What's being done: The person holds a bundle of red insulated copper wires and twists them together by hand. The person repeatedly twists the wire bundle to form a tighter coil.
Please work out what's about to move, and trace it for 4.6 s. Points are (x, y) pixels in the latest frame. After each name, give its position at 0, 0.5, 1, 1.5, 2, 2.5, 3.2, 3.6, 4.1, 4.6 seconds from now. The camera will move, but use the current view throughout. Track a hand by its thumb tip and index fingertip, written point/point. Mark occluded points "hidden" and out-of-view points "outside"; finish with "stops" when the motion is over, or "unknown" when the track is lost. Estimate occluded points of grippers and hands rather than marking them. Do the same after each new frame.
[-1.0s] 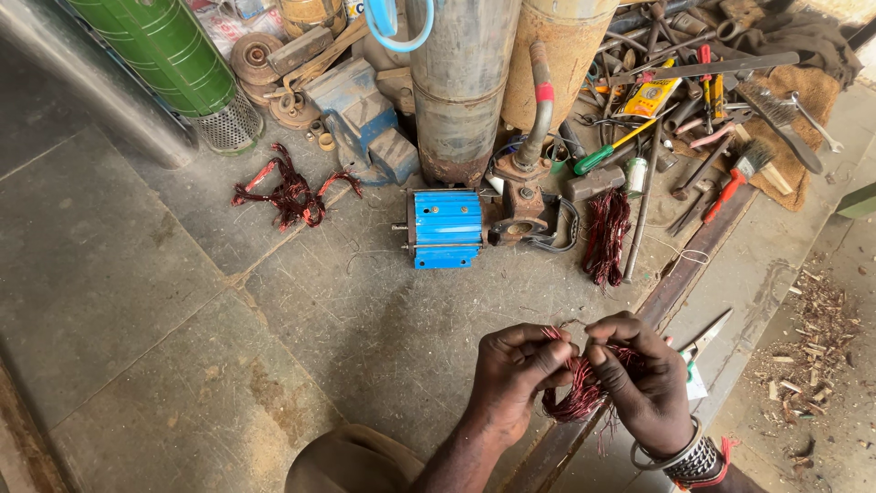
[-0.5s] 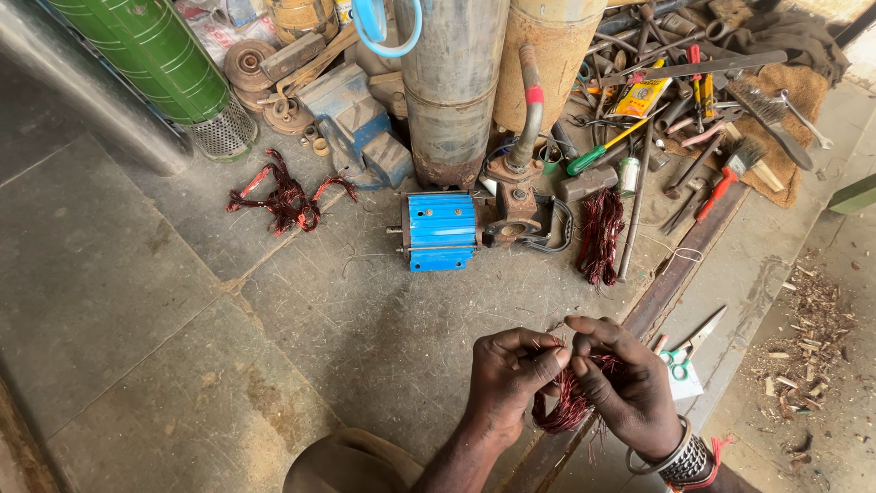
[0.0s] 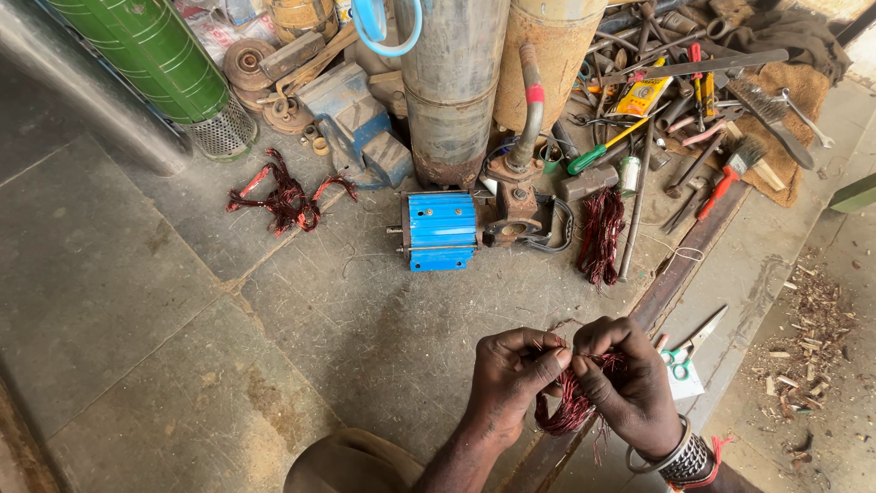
coiled bundle of red copper wire: (574, 397) (573, 399) (572, 400) (572, 400) (574, 402) (575, 406) (575, 407) (576, 405) (584, 406) (587, 417)
left hand: (562, 355)/(562, 348) (563, 355)/(563, 350) (564, 356)/(563, 350) (564, 358)/(563, 351) (566, 358)/(562, 352) (570, 363)/(566, 360) (569, 364)/(566, 359) (571, 363)/(558, 344) (573, 371)/(561, 327) (581, 377)/(566, 331)
right hand: (576, 363)/(589, 348) (577, 365)/(586, 344) (579, 367)/(578, 338) (579, 366)/(581, 347) (580, 368)/(568, 348) (587, 373)/(579, 363) (587, 373)/(583, 356) (587, 374)/(586, 355) (587, 373)/(578, 335) (575, 381)/(586, 363)

